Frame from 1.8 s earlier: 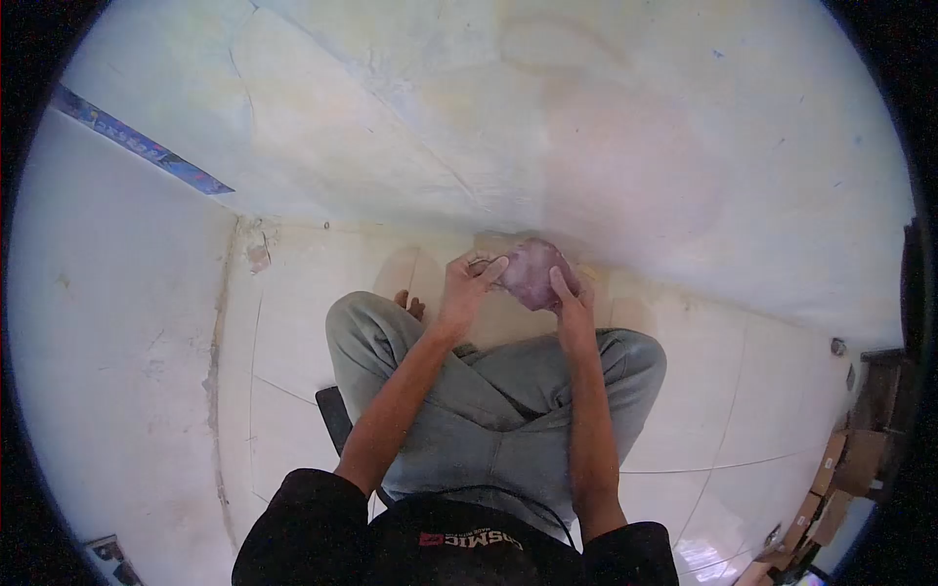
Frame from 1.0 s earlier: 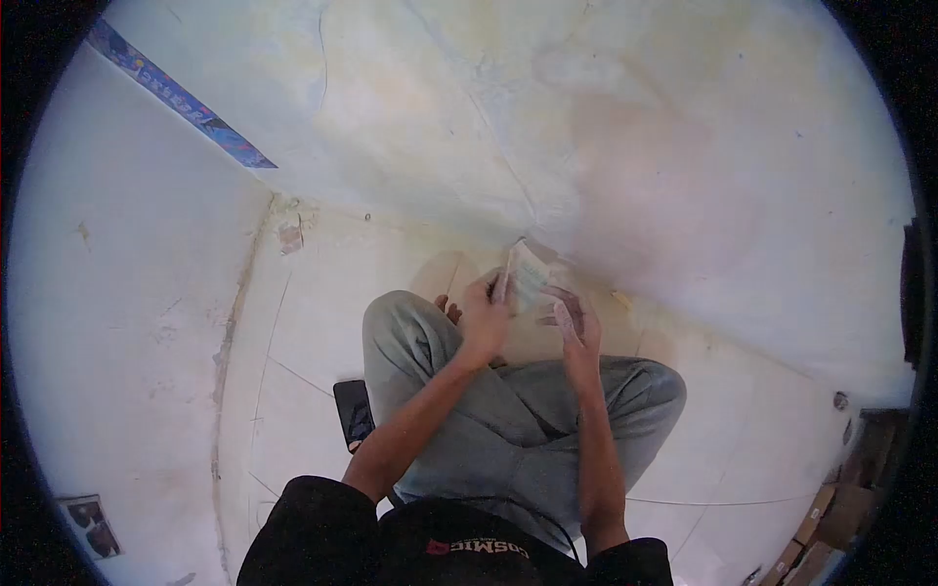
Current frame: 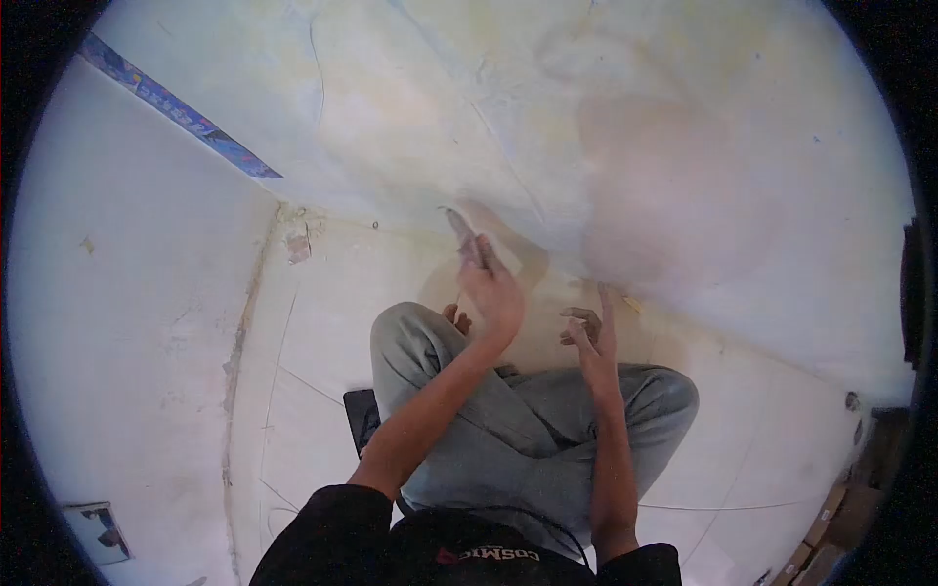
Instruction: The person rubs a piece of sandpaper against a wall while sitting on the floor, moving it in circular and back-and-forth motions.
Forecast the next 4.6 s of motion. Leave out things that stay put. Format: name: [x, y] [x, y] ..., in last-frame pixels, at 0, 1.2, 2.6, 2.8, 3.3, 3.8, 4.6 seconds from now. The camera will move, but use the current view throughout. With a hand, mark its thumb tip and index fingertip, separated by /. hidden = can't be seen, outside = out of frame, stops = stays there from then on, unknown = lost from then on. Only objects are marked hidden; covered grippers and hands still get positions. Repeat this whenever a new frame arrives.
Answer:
folded purple sandpaper: [465, 234] [504, 228] [505, 228] [516, 233] [509, 230] [505, 228] [501, 227]
left hand: [485, 236]/[464, 221] [526, 232]/[508, 220] [526, 232]/[513, 217] [534, 245]/[518, 231] [531, 237]/[520, 222] [527, 238]/[522, 229] [519, 232]/[498, 210]

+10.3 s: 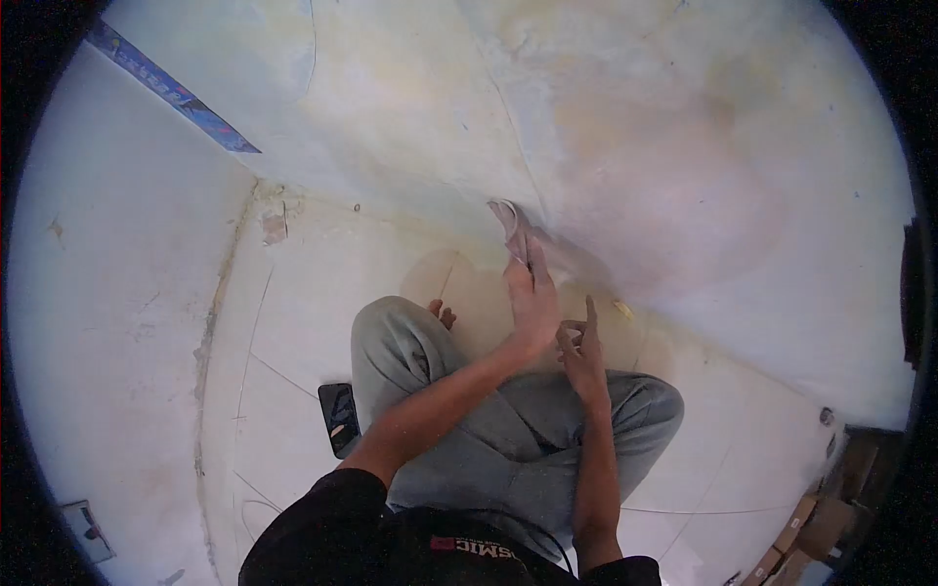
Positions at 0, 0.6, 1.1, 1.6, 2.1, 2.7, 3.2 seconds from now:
left hand: [538, 243]/[522, 218] [539, 248]/[529, 236] [541, 248]/[525, 232] [547, 251]/[536, 239] [543, 245]/[539, 239] [547, 253]/[539, 242] [531, 235]/[526, 222]

